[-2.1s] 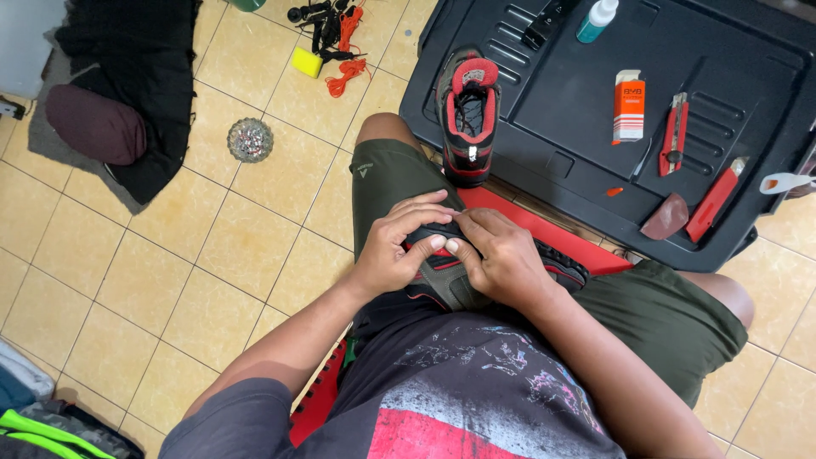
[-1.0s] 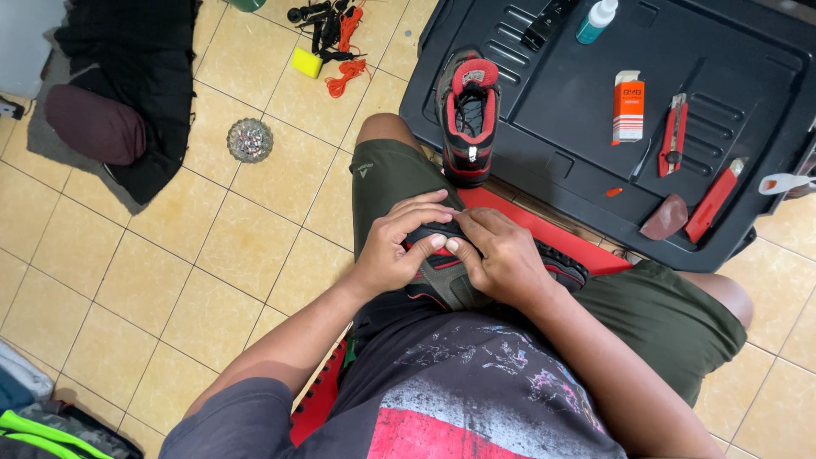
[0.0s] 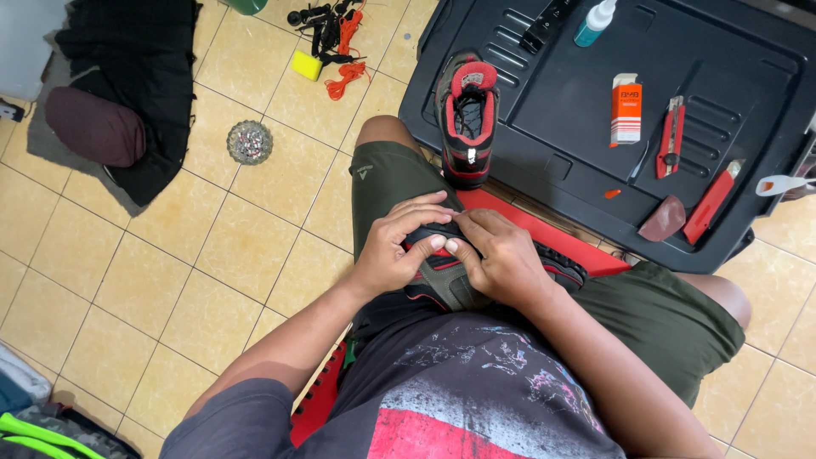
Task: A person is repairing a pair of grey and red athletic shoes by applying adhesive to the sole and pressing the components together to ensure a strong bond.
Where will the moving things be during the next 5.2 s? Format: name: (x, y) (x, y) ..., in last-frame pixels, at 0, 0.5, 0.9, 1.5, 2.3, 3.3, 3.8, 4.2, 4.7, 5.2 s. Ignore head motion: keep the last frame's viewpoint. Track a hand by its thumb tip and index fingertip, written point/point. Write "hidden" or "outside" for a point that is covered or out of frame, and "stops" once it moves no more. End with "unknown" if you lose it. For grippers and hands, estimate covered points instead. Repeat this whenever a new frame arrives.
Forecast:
grey and red athletic shoe: (464, 272) (463, 272) (463, 272) (463, 272) (470, 261) (729, 334) (745, 351) (747, 355) (733, 352) (728, 347)
left hand: (447, 238)/(450, 221) (447, 238)/(450, 221) (447, 237)/(451, 221) (448, 238)/(450, 220) (482, 264)/(436, 189) (815, 358)/outside outside (804, 396)/outside (793, 384)/(815, 281) (786, 381)/(809, 280)
right hand: (448, 242)/(451, 217) (448, 242)/(451, 217) (448, 242)/(451, 218) (448, 242)/(451, 218) (479, 245)/(482, 217) outside outside outside outside outside

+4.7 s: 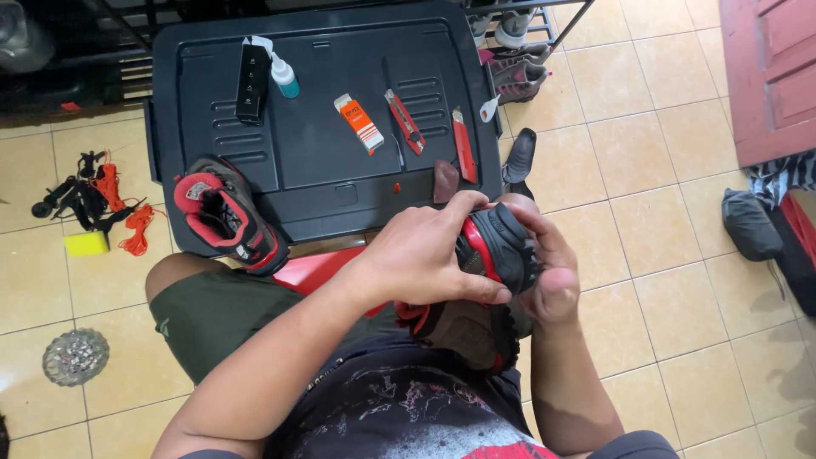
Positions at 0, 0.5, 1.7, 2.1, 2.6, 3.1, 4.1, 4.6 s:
grey and red athletic shoe: (477, 287) (474, 285) (459, 271) (462, 275) (469, 227) (457, 239) (447, 242) (446, 229)
left hand: (501, 293)/(485, 201) (496, 295)/(481, 203) (471, 257)/(461, 181) (451, 277)/(471, 192) (391, 189)/(408, 161) (391, 200)/(402, 179) (406, 250)/(393, 176) (375, 225)/(394, 178)
right hand: (561, 272)/(517, 202) (542, 252)/(514, 203) (510, 245)/(503, 199) (519, 265)/(484, 206) (466, 250)/(519, 181) (476, 245)/(512, 214) (457, 265)/(504, 243) (459, 240)/(502, 234)

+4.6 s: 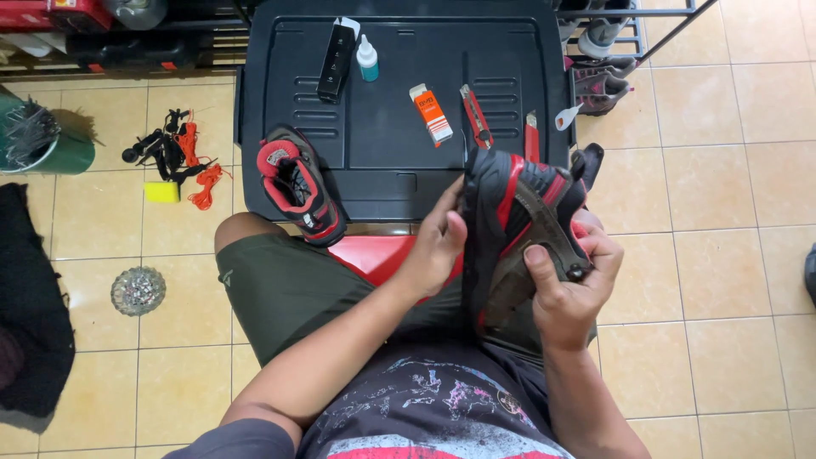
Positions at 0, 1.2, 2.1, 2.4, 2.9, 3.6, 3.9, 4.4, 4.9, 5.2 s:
grey and red athletic shoe: (516, 232) (404, 319) (402, 321) (404, 320) (406, 314) (412, 298) (408, 296) (366, 323) (376, 332) (376, 330)
small white glue bottle: (566, 117) (566, 117) (566, 117) (566, 117) (566, 117) (568, 118) (561, 123) (430, 248) (419, 262) (411, 261)
left hand: (447, 216)/(468, 174) (425, 261)/(437, 240) (413, 263)/(424, 243) (415, 262)/(427, 243) (413, 260)/(426, 245) (409, 245)/(420, 236) (417, 240)/(428, 235) (377, 256)/(389, 244) (370, 270)/(375, 252) (373, 268)/(377, 249)
right hand: (529, 245)/(574, 246) (495, 267)/(486, 231) (427, 254)/(424, 249) (429, 253)/(427, 250) (553, 164)/(551, 166) (561, 121)/(572, 121) (548, 131)/(563, 126) (441, 256)/(431, 226) (431, 268)/(421, 246) (426, 260)/(415, 249)

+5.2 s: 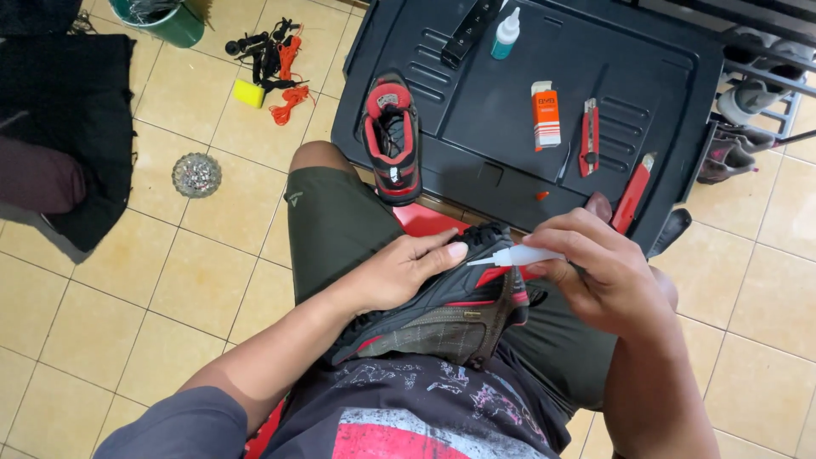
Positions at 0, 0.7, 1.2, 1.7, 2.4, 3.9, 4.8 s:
small white glue bottle: (520, 256) (506, 255) (500, 254) (494, 262) (492, 257) (562, 248) (703, 204)
left hand: (467, 246)/(466, 228) (462, 245)/(470, 232) (463, 243)/(472, 235) (462, 246)/(477, 246) (464, 245)/(475, 245) (459, 247)/(468, 242) (464, 252)/(469, 235)
right hand: (532, 261)/(525, 245) (531, 256)/(517, 242) (527, 254)/(516, 247) (519, 265)/(509, 249) (528, 255)/(512, 248) (574, 257)/(575, 235) (690, 209)/(712, 210)

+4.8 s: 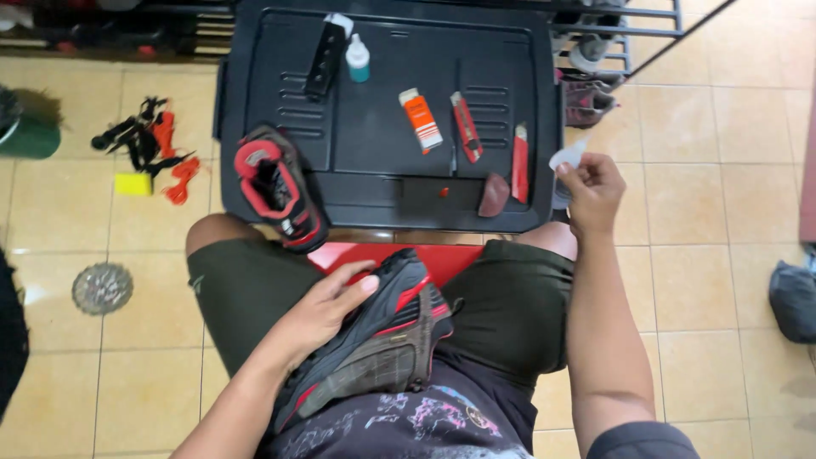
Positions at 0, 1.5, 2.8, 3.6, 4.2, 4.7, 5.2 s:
grey and red athletic shoe: (372, 342) (368, 332) (399, 338) (388, 351) (326, 353) (336, 353) (360, 349)
small white glue bottle: (567, 157) (550, 147) stops
left hand: (372, 280)/(377, 260) (371, 271)/(382, 262) (414, 359)/(394, 284) (378, 365)/(379, 299) (346, 373)/(331, 262) (357, 372)/(350, 269) (381, 375)/(386, 272)
right hand: (562, 164)/(579, 159) outside (412, 318)/(409, 279) (398, 340)/(396, 297) (332, 347)/(320, 307) (355, 345)/(346, 304) (383, 343)/(382, 304)

